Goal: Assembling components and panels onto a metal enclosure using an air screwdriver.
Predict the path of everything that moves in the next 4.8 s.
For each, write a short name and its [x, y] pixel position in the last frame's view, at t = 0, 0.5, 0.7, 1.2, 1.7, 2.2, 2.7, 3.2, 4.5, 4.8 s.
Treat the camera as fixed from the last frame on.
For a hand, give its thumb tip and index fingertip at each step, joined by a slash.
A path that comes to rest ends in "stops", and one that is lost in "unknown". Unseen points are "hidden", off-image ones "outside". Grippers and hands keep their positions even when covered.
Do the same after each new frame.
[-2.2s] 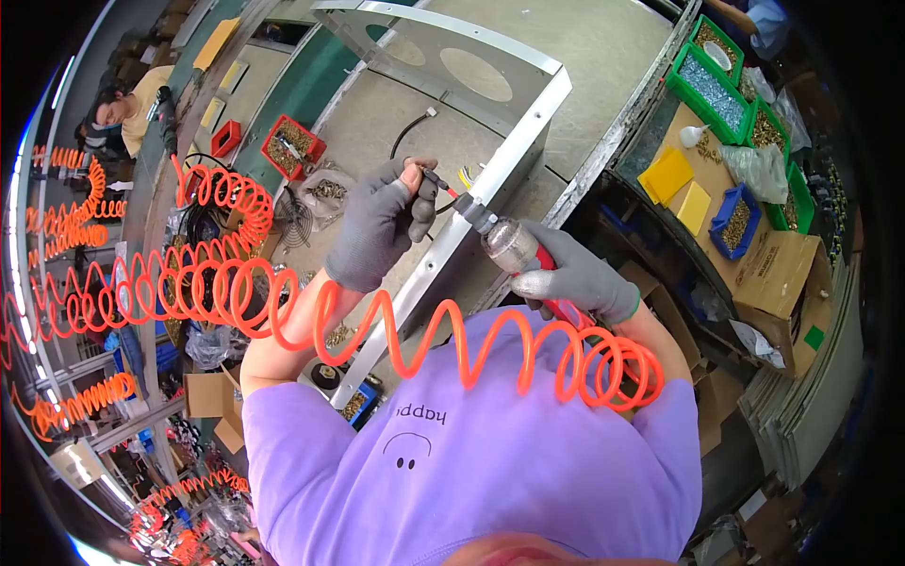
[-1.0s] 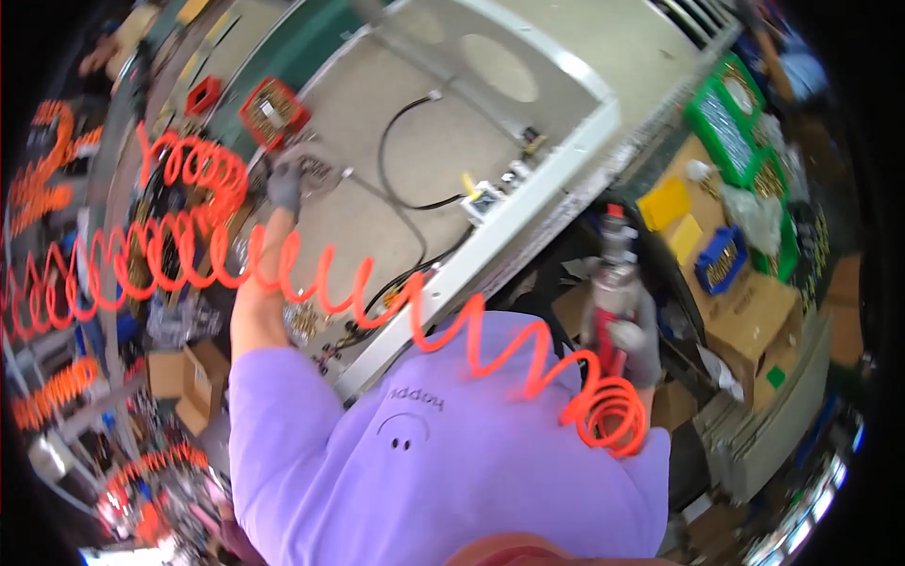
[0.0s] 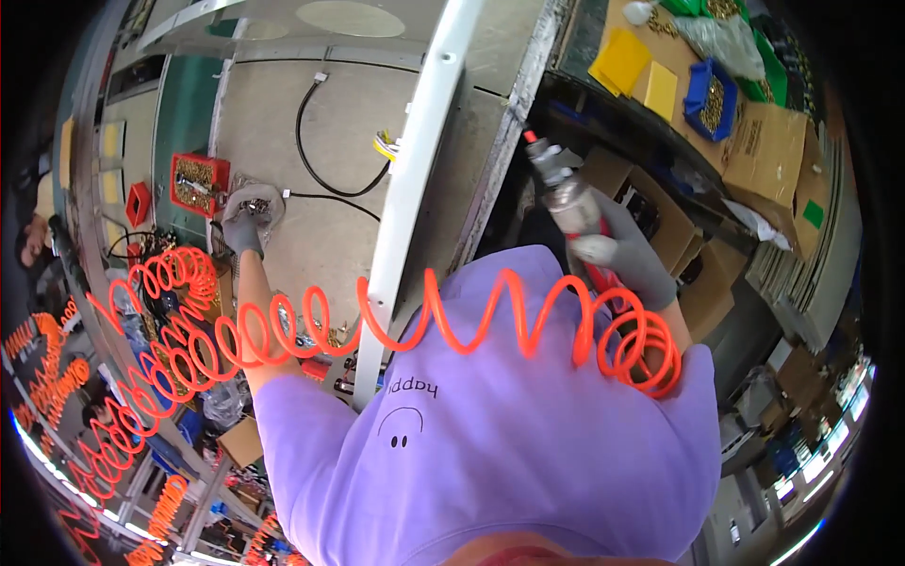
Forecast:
red and silver air screwdriver: [575, 211] [501, 246] [491, 252] [492, 258] [480, 256] [503, 240] [533, 244] [552, 215] [546, 237] [543, 239]
orange coiled air hose: [396, 323] [411, 322] [408, 324] [418, 339] [416, 350] [390, 362] [375, 350] [408, 347] [405, 335] [403, 334]
small metal standoff: hidden hidden hidden hidden hidden [358, 201] hidden hidden hidden [401, 158]
left hand: [245, 209]/[238, 212] [274, 191]/[273, 171] [312, 194]/[321, 181] [307, 208]/[325, 202] [317, 217]/[335, 202] [343, 201]/[361, 204] [390, 200]/[395, 205] [399, 203]/[402, 207] [404, 194]/[402, 203] [406, 194]/[405, 202]
right hand: [583, 247]/[561, 209] [510, 283]/[498, 256] [505, 290]/[489, 259] [511, 297]/[493, 261] [500, 298]/[483, 262] [524, 287]/[498, 236] [536, 297]/[515, 227] [559, 259]/[527, 187] [543, 284]/[532, 219] [542, 286]/[528, 220]

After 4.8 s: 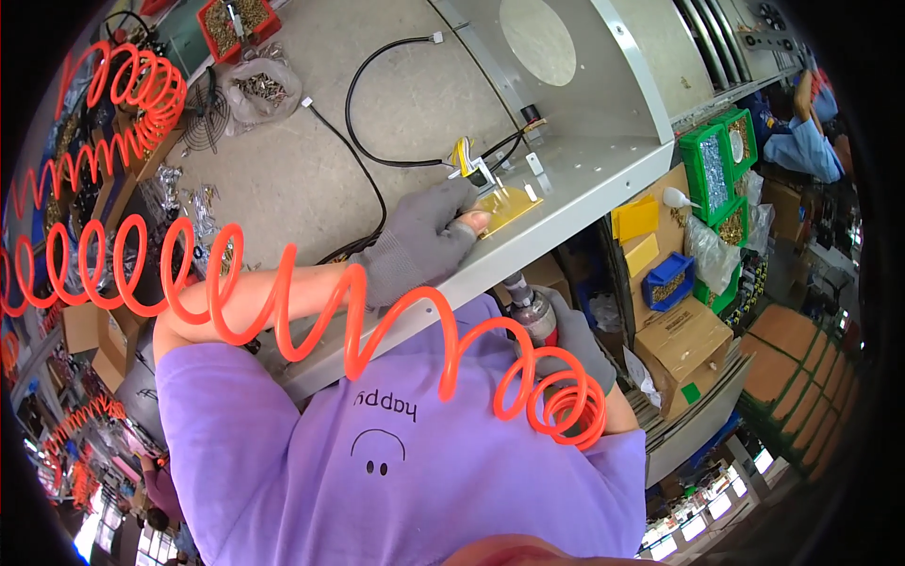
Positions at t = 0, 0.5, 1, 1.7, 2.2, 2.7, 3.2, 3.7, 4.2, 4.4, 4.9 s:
red and silver air screwdriver: [533, 317] [538, 308] [509, 279] [501, 270] [499, 270] [511, 275] [519, 275] [526, 272] [602, 306] [677, 256] [654, 117]
orange coiled air hose: [353, 323] [371, 307] [402, 332] [403, 332] [394, 329] [414, 340] [427, 335] [425, 322] [383, 267] [390, 205] [439, 34]
left hand: [480, 217]/[465, 218] [508, 169]/[497, 178] [489, 157]/[486, 171] [452, 139]/[460, 145] [455, 141]/[461, 142] [454, 136]/[461, 136] [421, 122]/[433, 128] [465, 148]/[471, 153] outside outside outside
right hand: [515, 352]/[526, 294] [520, 348]/[532, 287] [502, 313]/[511, 267] [494, 309]/[499, 257] [493, 311]/[493, 258] [507, 315]/[510, 270] [517, 319]/[503, 287] [521, 315]/[514, 280] [586, 331]/[592, 299] [678, 245]/[671, 231] [660, 101]/[664, 110]

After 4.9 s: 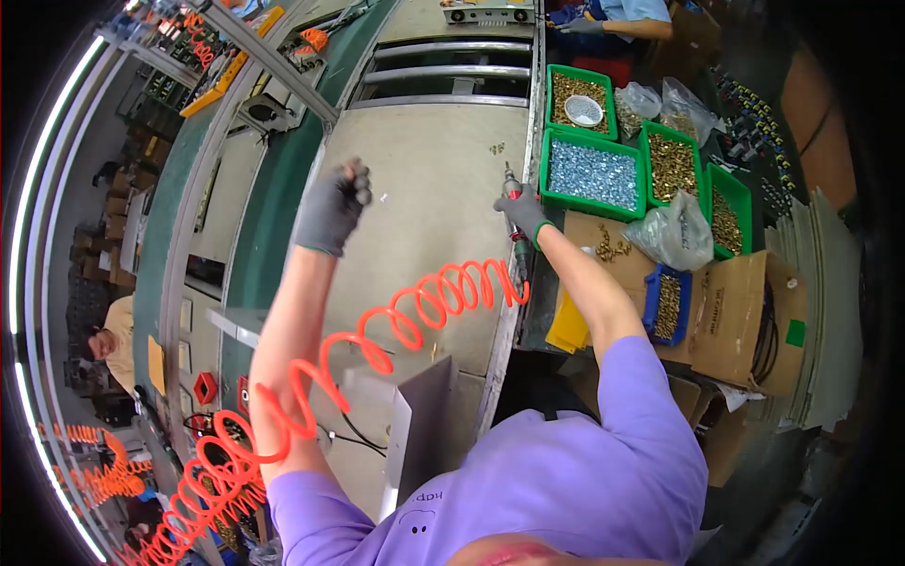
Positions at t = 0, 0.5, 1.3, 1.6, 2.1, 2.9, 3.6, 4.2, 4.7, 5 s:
red and silver air screwdriver: [516, 215] [512, 198] [480, 243] [486, 233] [514, 194] [482, 253] [488, 249] [499, 236] [484, 251] [488, 236]
orange coiled air hose: [346, 361] [347, 330] [382, 333] [391, 325] [386, 325] [384, 338] [383, 338] stops
left hand: [352, 164]/[360, 158] [394, 176]/[395, 178] [440, 194]/[453, 197] [445, 195]/[450, 195] [433, 205]/[436, 204] [444, 215]/[450, 229] [445, 209]/[455, 218] [444, 211]/[449, 211] [450, 206]/[458, 210] [433, 210]/[438, 209]
right hand: [499, 205]/[519, 193] [497, 190]/[520, 176] [469, 251]/[472, 223] [474, 247]/[480, 218] [494, 191]/[509, 179] [471, 266]/[479, 238] [476, 262]/[486, 234] [486, 243]/[501, 217] [472, 264]/[481, 233] [474, 245]/[489, 220]

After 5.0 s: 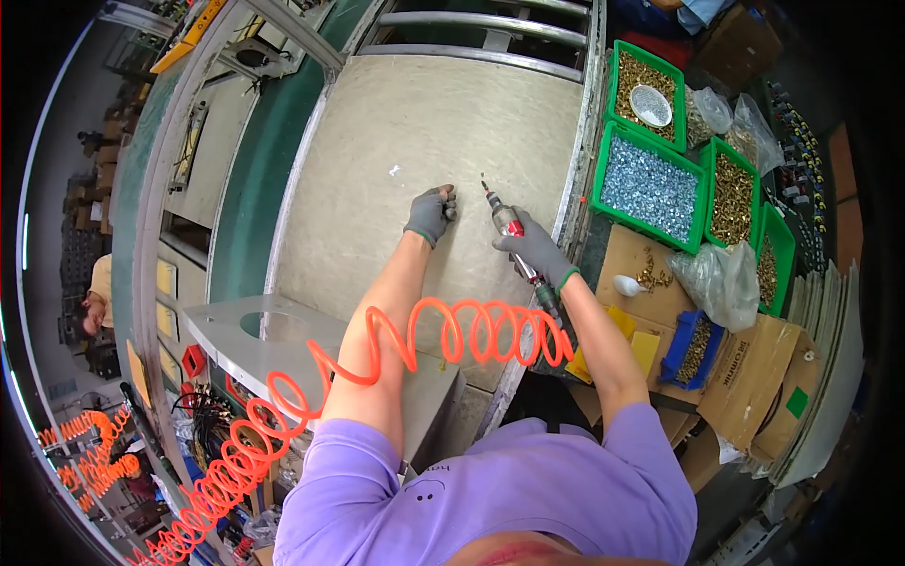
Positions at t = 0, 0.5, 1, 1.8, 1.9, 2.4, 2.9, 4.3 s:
red and silver air screwdriver: [512, 232] [505, 234] [515, 261] [473, 563] outside outside outside outside
orange coiled air hose: [373, 344] [371, 349] [354, 417] outside outside outside outside outside
left hand: [447, 187]/[453, 184] [455, 173]/[466, 177] [448, 154]/[454, 162] [353, 520]/[382, 511] [373, 532]/[405, 524] outside/[562, 541] [575, 332]/[557, 326] [581, 326]/[573, 321]
right hand: [496, 244]/[515, 209] [492, 253]/[503, 209] [499, 294]/[501, 222] outside/[467, 537] outside/[475, 543] outside/[558, 554] outside outside/[653, 561]

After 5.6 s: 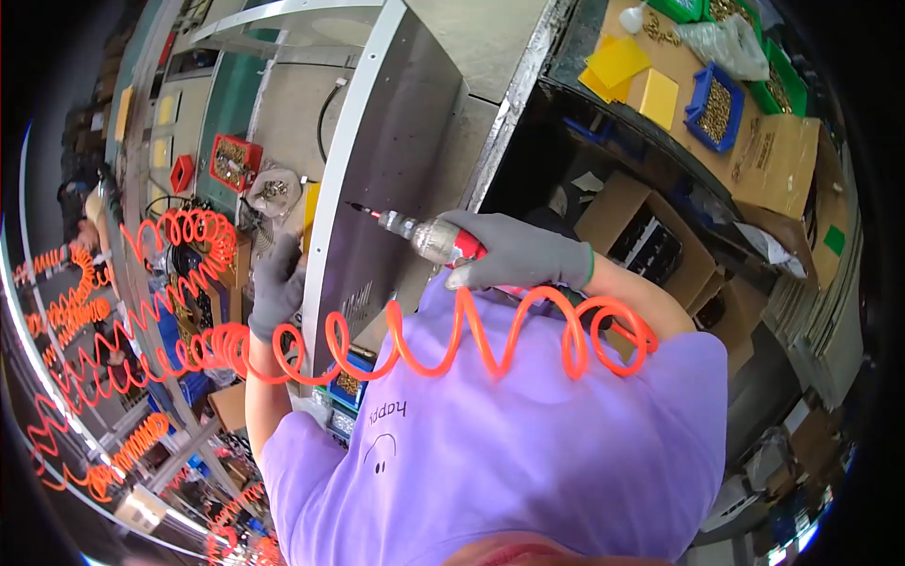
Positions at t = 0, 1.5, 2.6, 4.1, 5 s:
red and silver air screwdriver: [440, 242] [425, 241] [494, 242] [476, 242] [475, 247]
orange coiled air hose: [346, 347] [361, 332] [364, 328] [323, 280] [341, 265]
yellow plastic sheet: [310, 215] hidden [405, 212] [405, 199] [405, 199]
left hand: [309, 253]/[308, 228] [310, 257]/[314, 225] [379, 270]/[393, 257] [263, 198]/[261, 202] [284, 185]/[284, 190]
right hand: [457, 282]/[438, 238] [439, 284]/[423, 230] [480, 286]/[484, 217] [471, 288]/[468, 218] [457, 292]/[466, 223]

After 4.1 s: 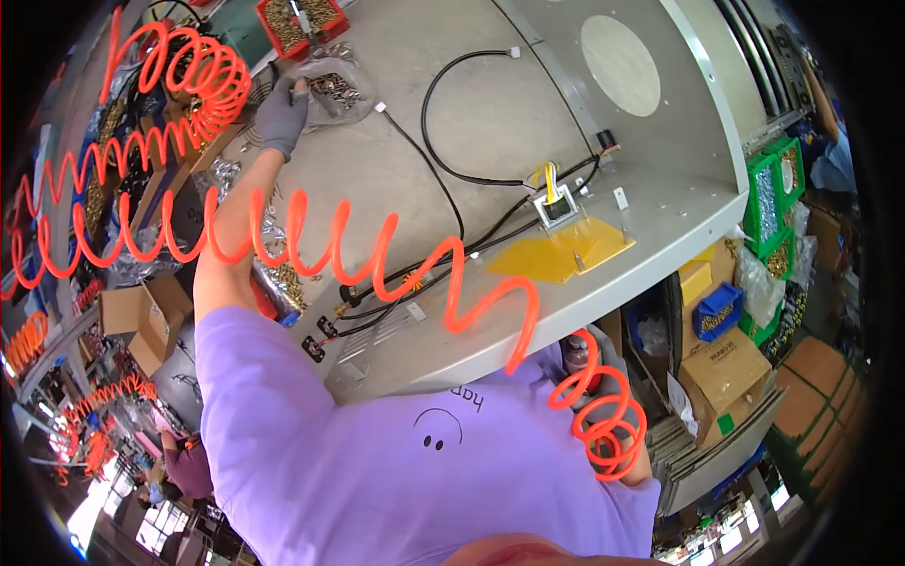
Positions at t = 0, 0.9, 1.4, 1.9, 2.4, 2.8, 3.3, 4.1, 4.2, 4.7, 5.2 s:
red and silver air screwdriver: [578, 352] [583, 362] [581, 362] [579, 350] [576, 351] [581, 350] [577, 348] [583, 351] [582, 350] [589, 373] [596, 410]
orange coiled air hose: [361, 262] [407, 268] [386, 291] [389, 307] [386, 300] [392, 277] [410, 267] [409, 260] [408, 259] [397, 234] [411, 397]
left hand: [304, 82]/[294, 83] [340, 84]/[329, 88] [537, 243]/[532, 248] [548, 251]/[548, 258] [549, 264]/[551, 266] [546, 258]/[549, 261] [540, 255]/[544, 258] [546, 250]/[540, 254] [544, 250]/[540, 253] [522, 200]/[531, 186] [584, 350]/[590, 334]
right hand: [552, 384]/[580, 326] [550, 390]/[578, 329] [551, 387]/[582, 326] [552, 385]/[580, 324] [549, 385]/[576, 324] [557, 394]/[572, 331] [553, 383]/[571, 331] [556, 385]/[571, 336] [555, 381]/[575, 334] [563, 402]/[583, 351] [564, 442]/[597, 381]

